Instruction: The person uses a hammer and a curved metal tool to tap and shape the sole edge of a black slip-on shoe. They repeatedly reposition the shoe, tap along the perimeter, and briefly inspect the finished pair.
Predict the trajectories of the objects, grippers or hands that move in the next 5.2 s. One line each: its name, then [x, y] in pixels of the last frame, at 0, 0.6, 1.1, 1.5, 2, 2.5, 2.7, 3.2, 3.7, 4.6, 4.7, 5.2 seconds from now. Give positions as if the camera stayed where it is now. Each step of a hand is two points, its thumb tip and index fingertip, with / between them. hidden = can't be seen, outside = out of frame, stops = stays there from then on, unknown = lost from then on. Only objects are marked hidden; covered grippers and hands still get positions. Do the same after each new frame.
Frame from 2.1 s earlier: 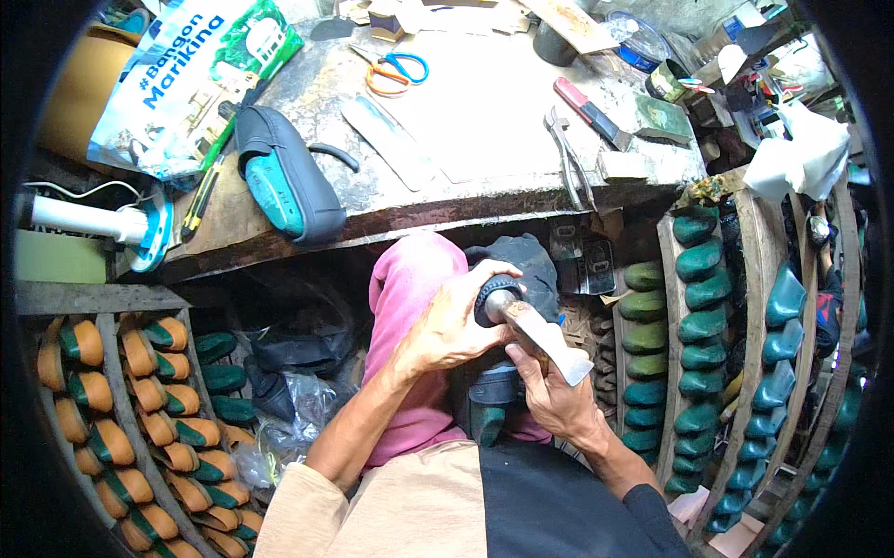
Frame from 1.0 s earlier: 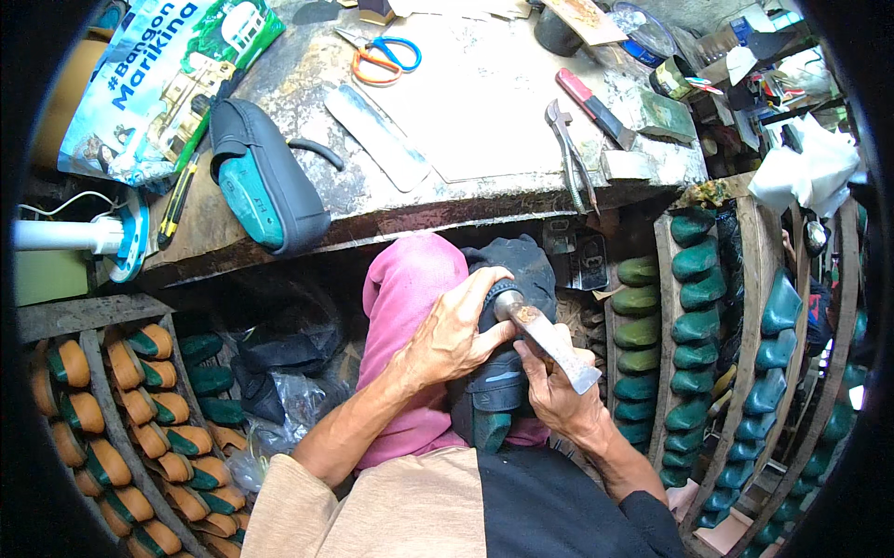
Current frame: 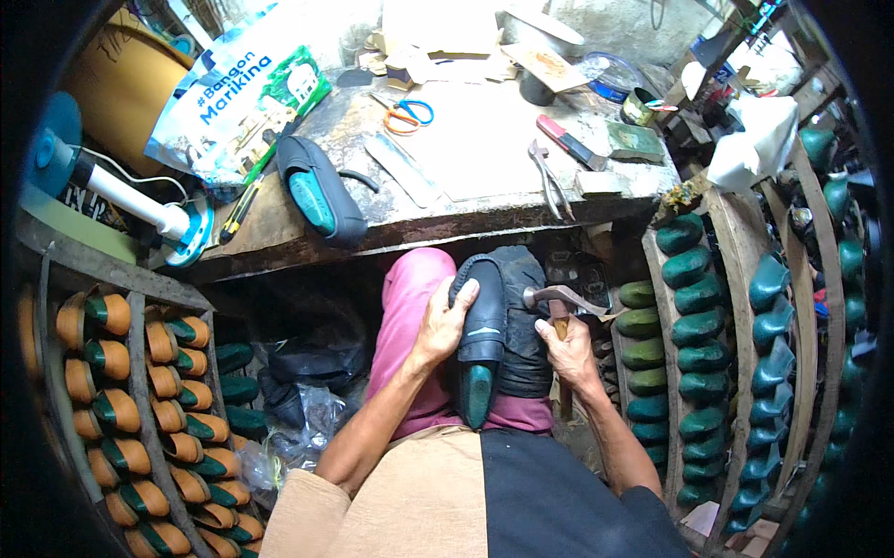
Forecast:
black slip-on shoe on a green last: [479, 335] [526, 328] [491, 313] [484, 301] [463, 291] [460, 291] [460, 294] [476, 306] [474, 333] [473, 331] [468, 329] [457, 326]
cobbler's hammer with wooden handle: [560, 318] [572, 373] [586, 352] [636, 323] [630, 291] [590, 298] [587, 299] [611, 317] [560, 369] [556, 343] [546, 341] [535, 331]
left hand: [474, 283]/[474, 285] [532, 362]/[520, 283] [503, 349]/[521, 272] [495, 329]/[520, 270] [521, 303]/[516, 265] [519, 299]/[509, 264] [519, 303]/[508, 268] [497, 327]/[488, 290] [487, 360]/[490, 320] [486, 359]/[484, 320] [481, 360]/[477, 319] [468, 360]/[457, 318]
right hand: [537, 328]/[541, 313] [551, 371]/[555, 381] [560, 354]/[562, 361] [599, 331]/[599, 336] [582, 309]/[588, 272] [568, 306]/[583, 306] [561, 309]/[566, 293] [577, 331]/[587, 291] [519, 382]/[515, 361] [522, 368]/[520, 339] [519, 359]/[518, 331] [507, 358]/[502, 329]

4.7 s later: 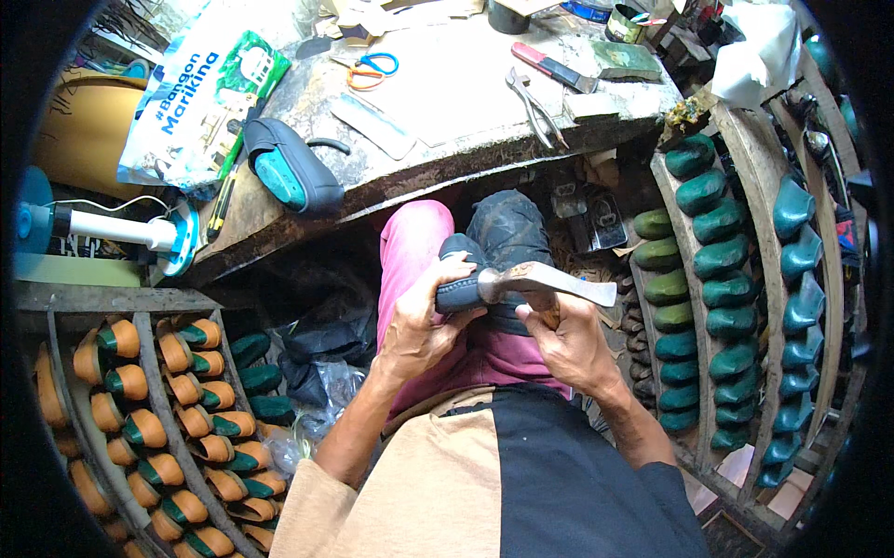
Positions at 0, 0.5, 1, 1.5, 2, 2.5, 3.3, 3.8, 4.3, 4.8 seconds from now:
black slip-on shoe on a green last: [462, 283] [451, 280] [440, 282] [471, 278] [436, 261] [416, 291] [452, 279] [489, 273] stops
cobbler's hammer with wooden handle: [542, 290] [534, 281] [516, 287] [565, 297] [591, 316] [596, 229] [605, 250] [584, 246] stops
curved metal lasting pliers: [534, 106] [534, 106] [534, 106] [534, 106] [534, 106] [534, 106] [534, 106] [534, 106] [534, 106] [523, 76]
left hand: [482, 315]/[470, 270] [469, 316]/[449, 272] [451, 318]/[427, 276] [484, 315]/[468, 272] [452, 298]/[421, 249] [375, 324]/[347, 274] [443, 316]/[435, 240] [486, 292]/[459, 261] [478, 290]/[455, 253] [485, 285]/[459, 249]
right hand: [522, 311]/[517, 278] [510, 310]/[501, 278] [499, 311]/[494, 291] [538, 322]/[530, 295] [580, 320]/[584, 325] [593, 240]/[602, 226] [600, 274]/[616, 251] [590, 262]/[599, 245] [530, 135]/[562, 117] [533, 103]/[545, 104]

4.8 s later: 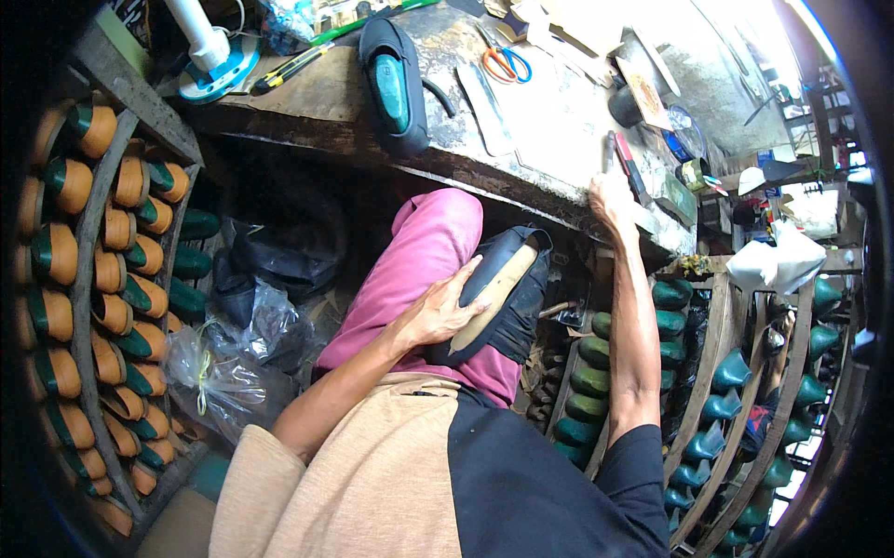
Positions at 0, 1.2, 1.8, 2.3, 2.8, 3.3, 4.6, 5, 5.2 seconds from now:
black slip-on shoe on a green last: [490, 294] [470, 292] [488, 322] [479, 310] [488, 312] [501, 274] [522, 275] stops
curved metal lasting pliers: [608, 160] [530, 336] [548, 344] [551, 342] [552, 346] [529, 340] [509, 363] stops
red-handled flat knife: [631, 170] [631, 170] [631, 170] [631, 170] [631, 170] [631, 170] [666, 243] [640, 260] [633, 264]
left hand: [487, 301]/[475, 258] [463, 301]/[463, 260] [501, 271]/[516, 235] [472, 242]/[476, 221] [510, 271]/[506, 221] [502, 287]/[505, 239] [561, 237]/[554, 223] [566, 272]/[560, 219] [563, 270]/[561, 219]
right hand: [593, 181]/[600, 188] [499, 336]/[499, 353] [514, 347]/[507, 366] [514, 350]/[509, 370] [514, 353]/[509, 373] [498, 357]/[508, 374] [640, 232]/[643, 223] [627, 263]/[614, 253] [616, 266]/[606, 258]

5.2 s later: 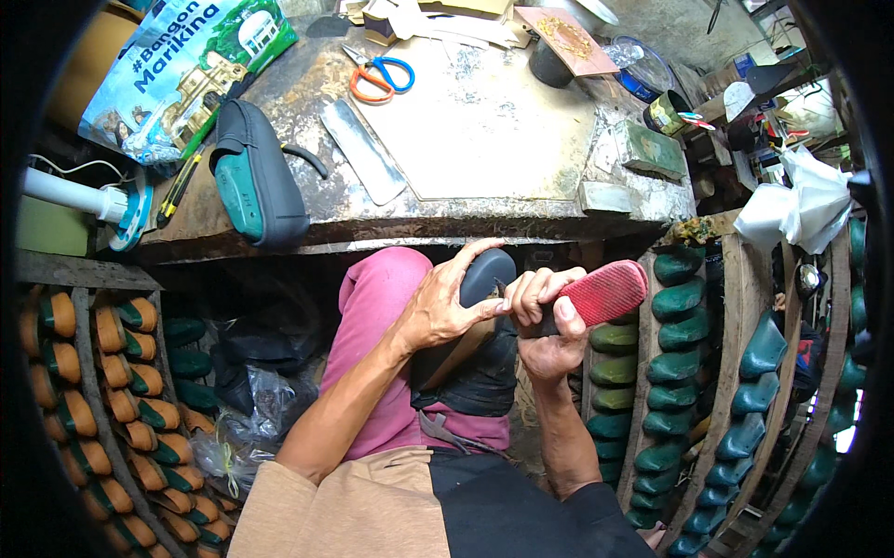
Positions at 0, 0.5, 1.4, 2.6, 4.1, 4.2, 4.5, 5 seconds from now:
black slip-on shoe on a green last: [465, 324] [466, 324] [453, 334] [439, 331] [443, 341] [444, 340] [450, 328] [445, 330]
red-handled flat knife: [581, 300] [560, 300] [582, 374] [527, 349] [557, 308] [571, 305] [601, 143] [595, 138]
left hand: [509, 309]/[498, 242] [502, 304]/[499, 247] [482, 354]/[480, 284] [422, 258]/[463, 258] [446, 268]/[473, 262] [448, 268]/[472, 261] [465, 274]/[478, 271] [475, 292]/[476, 275]
right hand: [560, 304]/[548, 293] [526, 299]/[530, 302] [557, 369]/[541, 353] [496, 331]/[489, 338] [540, 290]/[527, 297] [554, 281]/[540, 289] [587, 160]/[604, 157] [604, 153]/[617, 146]

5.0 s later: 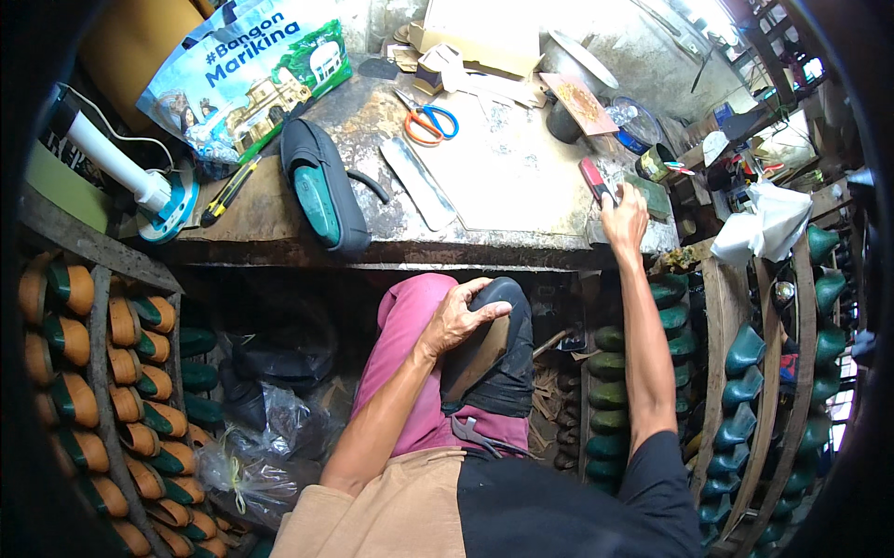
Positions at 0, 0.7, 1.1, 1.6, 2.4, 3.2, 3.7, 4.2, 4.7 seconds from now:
black slip-on shoe on a green last: [479, 342] [478, 409] [477, 405] [483, 402] [485, 402] [472, 371] [483, 373] [470, 373] [433, 355]
curved metal lasting pliers: [482, 438] [496, 456] [563, 438] [540, 428] [540, 426] [519, 398] [550, 395] [518, 403] [515, 416]
left hand: [509, 307]/[504, 296] [491, 444]/[505, 404] [485, 441]/[499, 407] [499, 438]/[511, 408] [502, 436]/[511, 407] [495, 389]/[488, 362] [502, 391]/[495, 364] [479, 387]/[475, 363] [417, 360]/[404, 338]
right hand: [605, 198]/[615, 192] [495, 464]/[509, 460] [539, 458]/[530, 454] [529, 459]/[549, 452] [531, 449]/[550, 449] [499, 446]/[503, 441] [523, 439]/[526, 434] [504, 428]/[519, 426] [498, 437]/[509, 439]

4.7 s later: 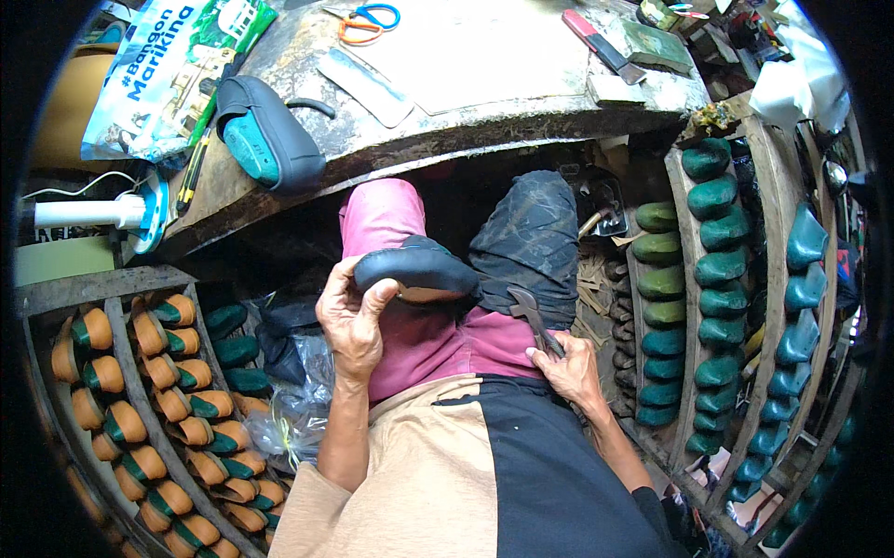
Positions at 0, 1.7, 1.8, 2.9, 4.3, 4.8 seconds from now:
black slip-on shoe on a green last: [415, 272] [449, 267] [450, 267] [447, 272] [447, 250] [451, 265]
curved metal lasting pliers: [539, 328] [490, 299] [489, 299] [476, 293] [470, 282] [462, 293]
left hand: [395, 283]/[378, 259] [430, 254]/[405, 230] [432, 253]/[407, 229] [425, 279]/[400, 244] [410, 259]/[408, 223] [420, 279]/[414, 232]
right hand: [530, 350]/[545, 351] [496, 342]/[472, 327] [494, 344]/[470, 328] [477, 327]/[489, 341] [464, 303]/[476, 304] [458, 314]/[470, 320]

